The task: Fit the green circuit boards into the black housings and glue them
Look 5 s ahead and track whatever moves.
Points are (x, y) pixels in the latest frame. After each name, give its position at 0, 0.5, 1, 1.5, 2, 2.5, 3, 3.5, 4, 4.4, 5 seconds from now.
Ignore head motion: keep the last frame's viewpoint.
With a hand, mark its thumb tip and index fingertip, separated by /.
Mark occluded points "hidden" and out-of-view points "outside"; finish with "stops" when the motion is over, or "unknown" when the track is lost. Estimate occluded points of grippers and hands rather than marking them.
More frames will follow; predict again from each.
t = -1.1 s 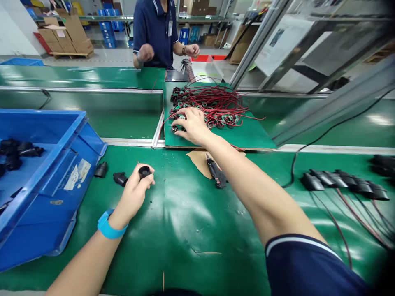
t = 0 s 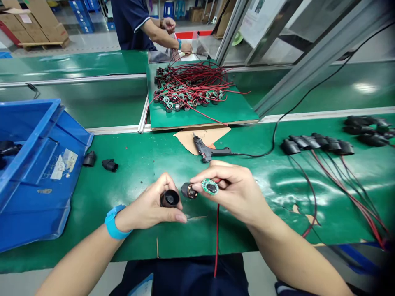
black hot glue gun: (204, 150) (204, 150) (204, 150) (204, 150) (204, 149) (214, 170) (208, 176) (207, 149) (203, 146) stops
black plastic housing: (170, 199) (184, 193) (188, 188) (168, 183) (162, 180) (146, 174) (147, 172) (154, 173) (164, 177) (168, 177) (168, 176)
green circuit board with motor and wires: (210, 187) (202, 191) (187, 185) (177, 180) (168, 177) (163, 172) (164, 173) (166, 175) (175, 176) (171, 178) (170, 183)
left hand: (187, 219)/(175, 196) (186, 210)/(186, 196) (182, 203)/(190, 190) (176, 191)/(170, 173) (170, 183)/(164, 173) (166, 178)/(157, 171) (167, 178)/(159, 172) (168, 182)/(161, 175) (177, 189)/(172, 177) (177, 191)/(179, 180) (175, 189)/(179, 188)
right hand: (191, 187)/(189, 185) (189, 192)/(187, 192) (190, 186)/(184, 183) (179, 181)/(180, 182) (219, 157)/(209, 144) (207, 181)/(208, 176) (201, 188)/(209, 185) (210, 156)/(213, 149) (178, 182)/(181, 183) (188, 180)/(178, 178) (185, 192)/(175, 191)

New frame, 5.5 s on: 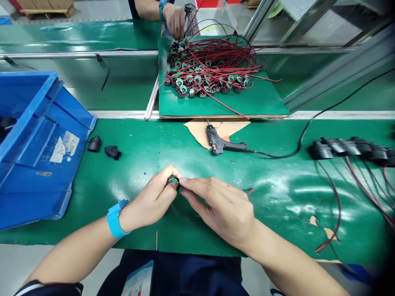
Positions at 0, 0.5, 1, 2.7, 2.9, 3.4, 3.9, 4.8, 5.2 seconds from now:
black plastic housing: (173, 183) (254, 157) (318, 154) stops
black plastic housing: (113, 152) (124, 149) (136, 145) (178, 187) (187, 191) (172, 201) (159, 189) (153, 187) (157, 185)
green circuit board with motor and wires: hidden hidden hidden hidden (246, 182) (220, 176) (190, 186) (188, 195) (187, 193)
left hand: (177, 182)/(180, 188) (137, 161)/(142, 145) (141, 147)/(141, 140) (186, 197)/(184, 176) (192, 204)/(188, 183) (188, 198)/(188, 184) (186, 193)/(183, 175) (174, 191)/(175, 182) (176, 190)/(178, 180)
right hand: (191, 190)/(180, 181) (262, 168)/(271, 161) (239, 122)/(241, 120) unknown

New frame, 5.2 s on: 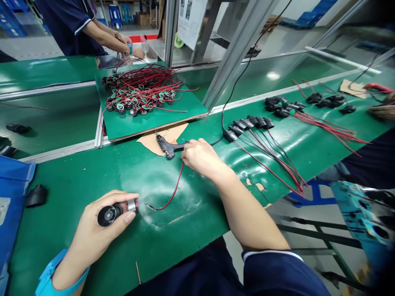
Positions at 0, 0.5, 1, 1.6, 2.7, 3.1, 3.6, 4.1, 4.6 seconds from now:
black plastic housing: (108, 215) (108, 215) (107, 216) (116, 222) (104, 218) (87, 212) (58, 196) (53, 201) (61, 199)
green circuit board with motor and wires: (150, 206) (150, 207) (150, 208) (154, 213) (142, 202) (119, 200) (77, 182) (70, 188) (78, 184)
handful of black plastic housings: hidden (32, 134) (32, 134) (32, 134) (32, 134) (53, 121) (51, 149) (69, 192) (69, 192)
handful of black plastic housings: hidden (12, 139) (12, 139) (12, 139) (12, 139) (12, 139) (12, 139) (48, 137) (52, 166)
left hand: (132, 210)/(134, 199) (133, 209)/(135, 198) (132, 211)/(135, 199) (143, 223)/(146, 206) (132, 209)/(131, 191) (117, 211)/(118, 188) (75, 186)/(83, 170) (68, 193)/(76, 172) (75, 191)/(84, 171)
right hand: (187, 157)/(188, 162) (196, 159)/(194, 162) (194, 161)/(191, 162) (171, 190)/(169, 192) (130, 187)/(132, 183) (53, 117)/(64, 110) (55, 144)/(57, 139) (30, 132)/(43, 122) (38, 162)/(44, 162)

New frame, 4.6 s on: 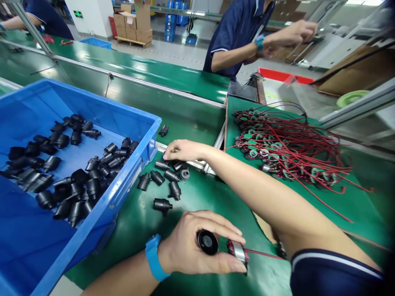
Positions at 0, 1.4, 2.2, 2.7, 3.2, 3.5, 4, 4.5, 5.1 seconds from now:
black plastic housing: (207, 242) outside outside outside outside outside outside outside outside
green circuit board with motor and wires: (246, 259) outside outside outside outside outside outside outside outside
left hand: (258, 281)/(252, 244) outside outside outside outside outside outside outside outside/(257, 281)
right hand: (165, 153)/(165, 154) outside outside outside outside outside outside outside outside

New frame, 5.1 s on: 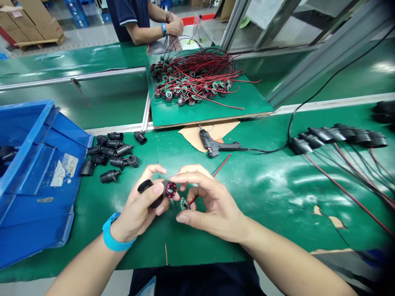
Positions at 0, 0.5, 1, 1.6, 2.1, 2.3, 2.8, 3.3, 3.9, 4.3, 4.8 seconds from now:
black hot glue gun: (210, 144) (210, 144) (210, 144) (210, 144) (210, 144) (210, 144) (210, 144) (210, 144) (210, 144) (210, 144) (218, 148)
black plastic housing: (147, 190) (146, 190) (151, 191) (147, 190) (164, 188) (171, 192) (176, 193) (178, 195) (177, 187) (165, 194) (158, 185)
green circuit board with motor and wires: (184, 204) (188, 200) (189, 185) (186, 185) (210, 181) (201, 188) (196, 187) (199, 187) (191, 186) (179, 184) (171, 177)
left hand: (163, 183)/(162, 174) (162, 184)/(164, 186) (174, 192)/(172, 185) (173, 186)/(161, 180) (175, 192)/(170, 184) (185, 203)/(183, 188) (187, 207)/(187, 186) (187, 208)/(189, 187) (180, 193)/(186, 180) (176, 191)/(175, 179) (172, 184)/(168, 173)
right hand: (179, 217)/(169, 180) (178, 203)/(169, 178) (184, 186)/(176, 182) (177, 189)/(171, 182) (192, 180)/(190, 176) (186, 188)/(185, 187) (194, 189)/(183, 176) (195, 191)/(190, 191) (186, 192)/(178, 174) (189, 184)/(192, 179) (227, 154)/(219, 142)

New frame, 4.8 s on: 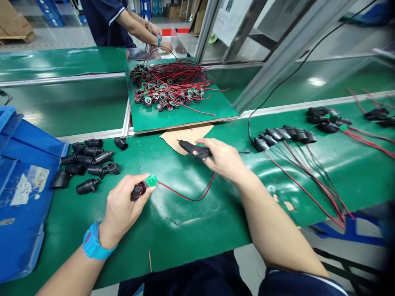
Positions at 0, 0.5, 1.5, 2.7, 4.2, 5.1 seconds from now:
black hot glue gun: (195, 150) (201, 175) (191, 171) (186, 149) stops
black plastic housing: (138, 191) (138, 190) (134, 192) (144, 200) (150, 191) (152, 196)
green circuit board with motor and wires: (151, 181) (150, 180) (150, 182) (158, 189) (151, 189) (153, 193)
left hand: (152, 188)/(148, 178) (151, 186)/(147, 177) (152, 188)/(146, 179) (158, 196)/(155, 186) (153, 190)/(160, 188) (136, 204)/(162, 190)
right hand: (203, 155)/(196, 145) (190, 188)/(196, 185) (199, 164)/(201, 165) (199, 149)/(198, 150) (167, 193)/(156, 192) (160, 199)/(153, 200)

